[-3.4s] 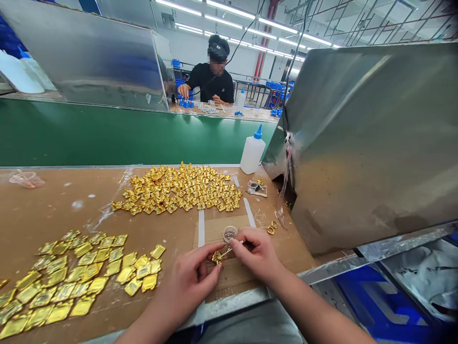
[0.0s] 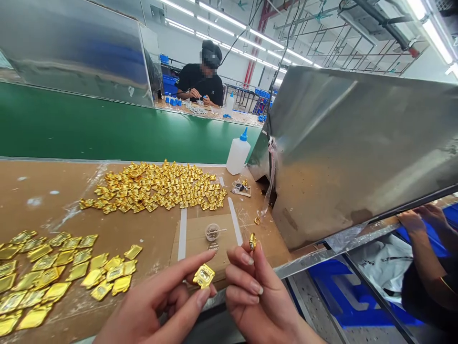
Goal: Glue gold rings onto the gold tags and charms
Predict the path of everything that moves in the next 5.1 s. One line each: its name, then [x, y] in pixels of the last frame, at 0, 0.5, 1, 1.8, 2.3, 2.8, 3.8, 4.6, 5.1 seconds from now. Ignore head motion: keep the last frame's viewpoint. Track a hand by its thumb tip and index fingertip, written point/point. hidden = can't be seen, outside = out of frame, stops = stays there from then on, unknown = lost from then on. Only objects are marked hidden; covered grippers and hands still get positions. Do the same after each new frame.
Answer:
square gold tag: hidden hidden [202, 284] [206, 283] [195, 287] [185, 253] [176, 219] stops
gold ring: [253, 242] [244, 245] [228, 269] [208, 291] [188, 301] hidden hidden hidden hidden
thin glue stick: [218, 230] [218, 230] [218, 230] [218, 230] [218, 230] [218, 230] [218, 230] [216, 230] [211, 245]
square gold tag: [133, 251] [133, 251] [133, 251] [133, 251] [133, 251] [133, 251] [135, 250] [197, 246] [198, 249]
right hand: [260, 246]/[249, 262] [248, 249]/[239, 256] [226, 269]/[222, 268] [210, 297]/[206, 291] [205, 302]/[196, 293] [227, 276]/[218, 271] [222, 225]/[230, 238] [219, 228]/[230, 234] [218, 233]/[228, 252]

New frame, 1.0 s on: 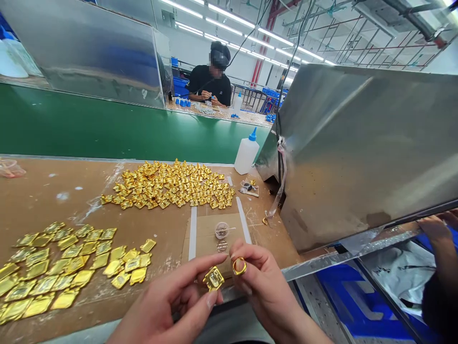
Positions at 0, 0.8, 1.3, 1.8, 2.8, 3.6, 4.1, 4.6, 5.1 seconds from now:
square gold tag: [214, 279] [218, 279] [208, 282] [197, 249] [187, 216] stops
gold ring: [239, 267] [219, 286] [201, 294] hidden hidden hidden hidden hidden hidden
thin glue stick: [228, 229] [228, 229] [228, 229] [228, 229] [228, 229] [225, 228] [221, 242] [220, 243] [229, 229]
square gold tag: [148, 246] [148, 246] [148, 246] [148, 246] [150, 244] [208, 243] [208, 246] stops
left hand: [215, 287]/[222, 257] [211, 292]/[225, 267] unknown
right hand: [238, 266]/[233, 265] [221, 292]/[218, 286] [217, 296]/[210, 287] [237, 273]/[229, 268] [231, 224]/[239, 237] [228, 226]/[239, 232] [227, 231]/[237, 250] [223, 234]/[232, 252] [228, 226]/[238, 242]

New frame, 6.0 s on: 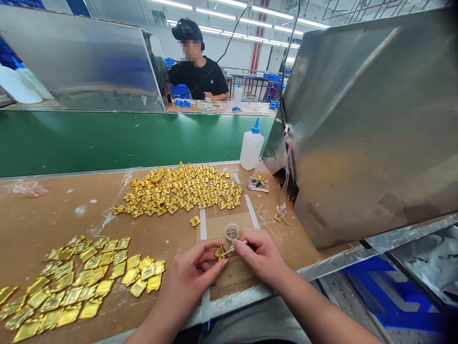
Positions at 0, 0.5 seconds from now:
thin glue stick: [230, 249] [236, 239]
right hand: [233, 242]/[247, 256] [241, 232]/[252, 249]

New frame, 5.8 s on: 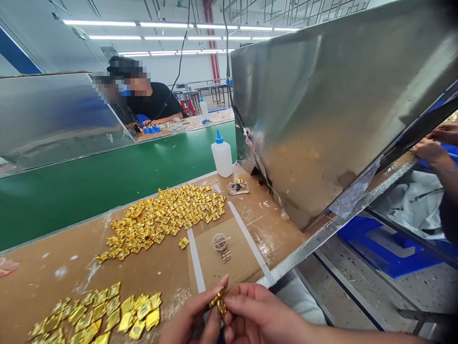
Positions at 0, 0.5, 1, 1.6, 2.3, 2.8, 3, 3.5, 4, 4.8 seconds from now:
square gold tag: [216, 299] [215, 295] [218, 297] [217, 294] [217, 290] [218, 292] [217, 292] [210, 297] [205, 308] [216, 310]
gold ring: [222, 307] [218, 302] [220, 304] [221, 301] [220, 298] [221, 298] [219, 299] [214, 307] [198, 317] [209, 323]
right hand: [225, 299]/[223, 315] [219, 321]/[222, 315] [222, 319]/[226, 320] [217, 317]/[228, 316] [215, 310]/[226, 311] [213, 314]/[225, 310] [212, 313]/[224, 308] [218, 292]/[225, 302] [218, 329]/[196, 301] [218, 333]/[207, 309]

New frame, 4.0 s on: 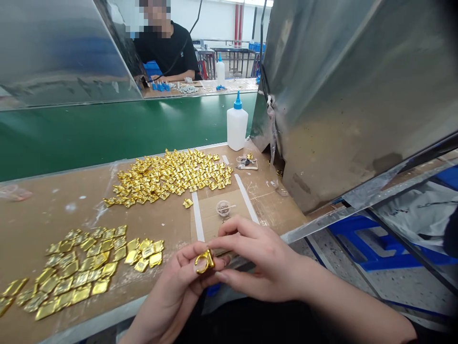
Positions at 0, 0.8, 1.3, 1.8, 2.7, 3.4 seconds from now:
square gold tag: [209, 258] [219, 262] [211, 255] [215, 254] [221, 262] [220, 263]
gold ring: [201, 264] [212, 270] [214, 264] [210, 260] [217, 270] [218, 273]
left hand: [216, 258]/[219, 252] [223, 268]/[233, 263] [203, 272]/[203, 268] [195, 271]/[206, 256] [209, 278]/[212, 291] [216, 281]/[211, 298]
right hand: [220, 276]/[202, 250] [220, 280]/[210, 259] [214, 260]/[208, 257] [217, 263]/[213, 252] [221, 279]/[200, 261] [225, 277]/[202, 271]

